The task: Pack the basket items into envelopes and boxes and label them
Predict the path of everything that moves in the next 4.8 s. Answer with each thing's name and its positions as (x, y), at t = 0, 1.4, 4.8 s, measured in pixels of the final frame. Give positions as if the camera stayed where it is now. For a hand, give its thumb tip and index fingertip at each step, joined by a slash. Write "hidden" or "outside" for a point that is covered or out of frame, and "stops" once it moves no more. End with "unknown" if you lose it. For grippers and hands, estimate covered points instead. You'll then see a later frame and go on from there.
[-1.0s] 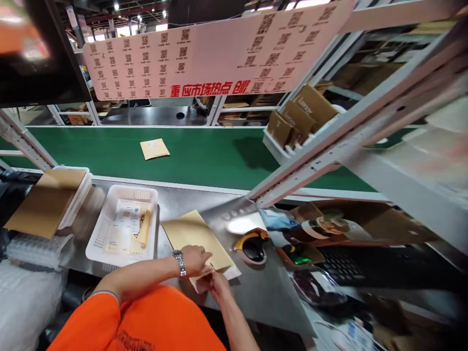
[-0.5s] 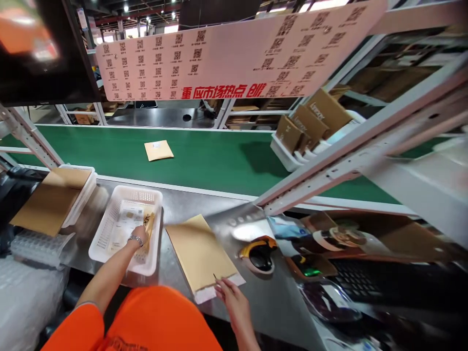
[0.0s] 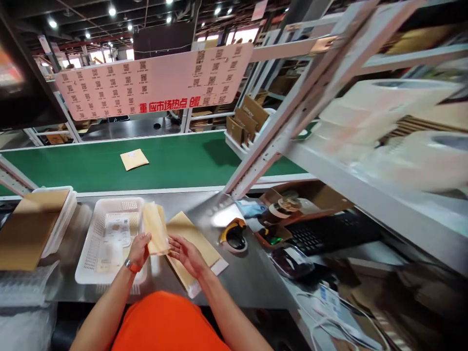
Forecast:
small yellow packet: (156, 228) (190, 266) (173, 208)
clear plastic blister pack: (117, 228) (117, 228) (127, 240)
left hand: (152, 231)/(158, 235) (182, 257)/(180, 259) (123, 237)/(122, 234)
right hand: (176, 235)/(170, 237) (193, 253)/(195, 258) (137, 221)/(139, 219)

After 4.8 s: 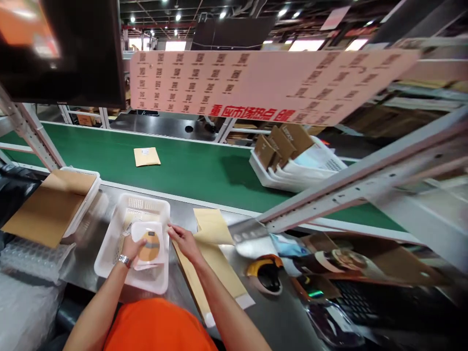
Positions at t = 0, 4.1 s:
large yellow padded envelope: (211, 273) (222, 271)
left hand: (145, 240)/(144, 236) (236, 313)/(236, 318)
right hand: (167, 229)/(166, 226) (254, 317)/(246, 305)

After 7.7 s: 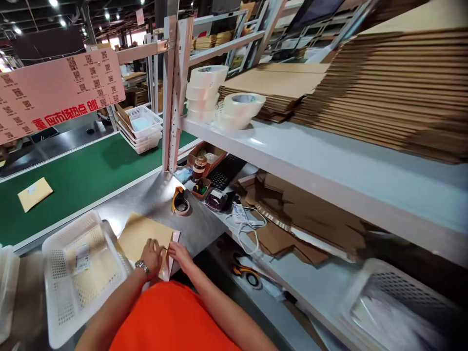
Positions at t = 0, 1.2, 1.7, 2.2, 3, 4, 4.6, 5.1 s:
large yellow padded envelope: (146, 244) (143, 243) (134, 241) (141, 241) (143, 242) (145, 242) (153, 229) (149, 231)
white shipping label: (82, 257) (82, 257) (82, 257) (82, 257) (82, 257) (82, 257) (85, 264) (93, 250)
left hand: (161, 257)/(163, 248) (161, 262)/(162, 240) (157, 263)/(158, 242) (162, 267)/(166, 242) (164, 263)/(159, 244) (144, 256)/(140, 235) (92, 264)/(83, 261) (87, 259)/(92, 255)

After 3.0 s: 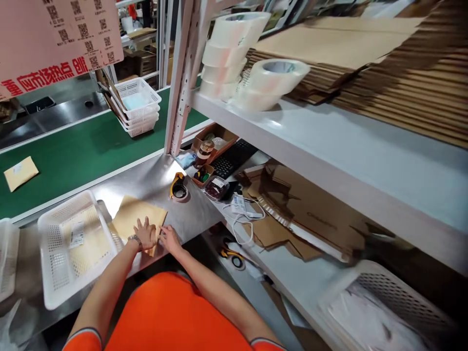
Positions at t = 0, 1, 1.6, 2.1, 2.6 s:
large yellow padded envelope: (139, 222) (141, 222) (149, 210) (145, 212) (143, 210)
white shipping label: (77, 233) (77, 233) (82, 238) (88, 227) (145, 231)
left hand: (156, 244)/(153, 226) (137, 237)/(135, 217) (88, 240)/(80, 236) (82, 236)/(88, 232) (131, 228)/(131, 219)
right hand: (160, 236)/(157, 228) (148, 243)/(158, 215) (142, 232)/(158, 216) (157, 211)/(159, 213) (145, 223)/(148, 224)

